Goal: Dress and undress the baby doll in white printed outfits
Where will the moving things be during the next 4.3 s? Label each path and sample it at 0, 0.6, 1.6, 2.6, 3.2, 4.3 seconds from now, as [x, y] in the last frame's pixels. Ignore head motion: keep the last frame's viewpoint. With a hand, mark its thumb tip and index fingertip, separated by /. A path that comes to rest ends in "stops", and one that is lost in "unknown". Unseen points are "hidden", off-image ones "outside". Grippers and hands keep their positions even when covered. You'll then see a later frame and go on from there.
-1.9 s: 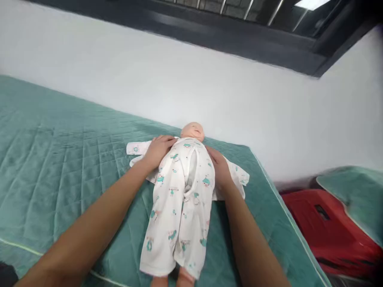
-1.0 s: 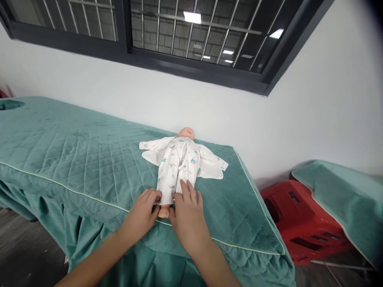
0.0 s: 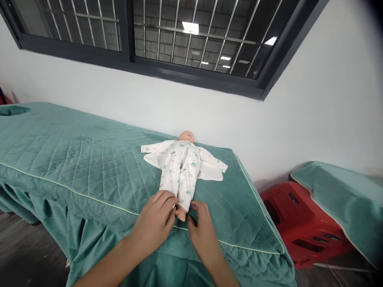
left hand: [172, 208]/[179, 204] [180, 198]/[182, 198] [164, 217]/[170, 217] [175, 172]/[179, 163] [165, 173]/[172, 174] [160, 163]/[160, 161]
right hand: [192, 214]/[188, 203] [195, 207]/[189, 204] [186, 223]/[172, 210] [200, 175]/[197, 177] [202, 178]/[199, 182] [213, 177]/[211, 174]

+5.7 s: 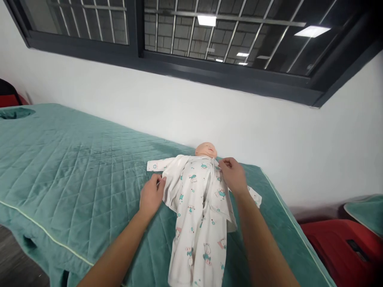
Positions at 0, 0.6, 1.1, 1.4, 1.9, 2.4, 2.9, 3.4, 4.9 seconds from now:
white printed baby shirt: [199, 182] [206, 178] [207, 183] [206, 184] [206, 184] stops
left hand: [165, 178]/[163, 184] [209, 171]/[208, 178] [206, 156]/[207, 160] [205, 157]/[206, 159] [208, 155]/[207, 158] [210, 158]/[209, 159] [207, 160]/[209, 161] [213, 160]/[211, 157] [205, 156]/[212, 158]
right hand: [220, 162]/[220, 164] [209, 160]/[214, 162] [215, 160]/[214, 163] [216, 160]/[213, 162] [214, 159]/[211, 159] [212, 159]/[210, 159] [208, 162]/[210, 161] stops

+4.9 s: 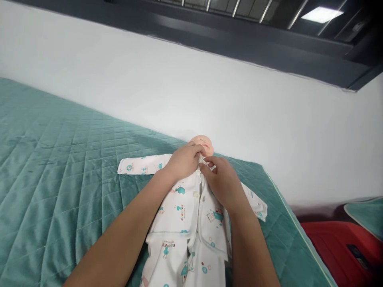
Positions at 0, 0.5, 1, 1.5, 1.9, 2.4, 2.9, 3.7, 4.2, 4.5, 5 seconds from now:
left hand: [198, 154]/[207, 157] [202, 157]/[207, 160] [203, 156]/[207, 160] [200, 156]/[210, 157] [195, 171]/[199, 172] [205, 176]/[206, 179] [202, 179]/[204, 178] [205, 183]/[203, 177] [197, 177]/[199, 173] [197, 175]/[197, 174] [196, 207]/[195, 203]
right hand: [202, 164]/[202, 161] [204, 167]/[201, 175] [201, 166]/[198, 161] [202, 172]/[211, 180] [205, 182]/[207, 181] [208, 183]/[207, 180] [208, 182]/[205, 178] [199, 186]/[199, 179] [197, 187]/[200, 175] [202, 192]/[201, 179] [203, 202]/[210, 220]

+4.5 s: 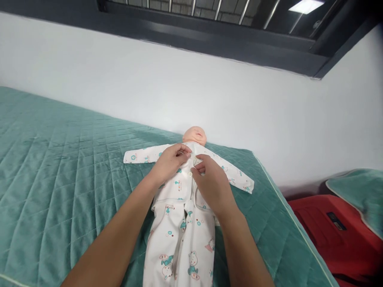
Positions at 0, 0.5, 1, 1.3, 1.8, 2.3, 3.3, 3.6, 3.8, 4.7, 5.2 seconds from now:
left hand: [191, 154]/[192, 155] [192, 177]/[191, 176] [195, 175]/[194, 176] [194, 173]/[194, 175] [196, 173]/[195, 176] [197, 175]/[195, 177] [187, 178]/[194, 173] [186, 178]/[194, 173] [189, 177]/[195, 172] [188, 156]/[189, 156] [196, 157]/[200, 152]
right hand: [197, 169]/[196, 159] [197, 174]/[204, 187] [197, 170]/[198, 183] [197, 166]/[200, 182] [200, 170]/[201, 174] [200, 171]/[201, 172] [201, 172]/[201, 171] [200, 172]/[199, 171] [199, 172]/[198, 173] [207, 164]/[201, 164] [199, 165]/[197, 152]

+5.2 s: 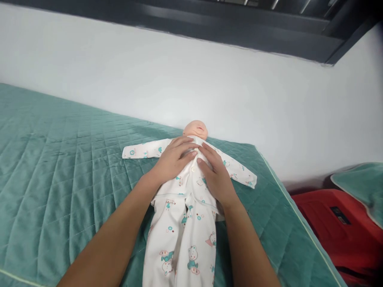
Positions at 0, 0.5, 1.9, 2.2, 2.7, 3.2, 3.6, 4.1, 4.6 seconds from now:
white printed baby pants: [181, 240] [181, 240] [181, 240] [181, 240] [178, 235] [176, 253] [181, 258] [182, 273] [181, 276]
left hand: [196, 152]/[201, 146] [187, 148]/[191, 140] outside outside outside/[149, 283] outside outside outside [168, 165]/[172, 166]
right hand: [200, 160]/[198, 146] [207, 156]/[208, 145] outside outside outside/[164, 276] outside outside outside [224, 181]/[222, 179]

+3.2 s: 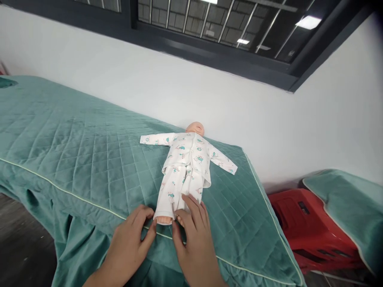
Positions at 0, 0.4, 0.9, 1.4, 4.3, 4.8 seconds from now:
left hand: [154, 222]/[155, 217] [175, 215]/[182, 208] [172, 228]/[177, 228] [176, 146]/[178, 148] unknown
right hand: [181, 224]/[174, 214] [194, 226]/[192, 218] [199, 237]/[194, 236] [212, 161]/[211, 160] [232, 201]/[236, 192] [230, 237]/[233, 215]

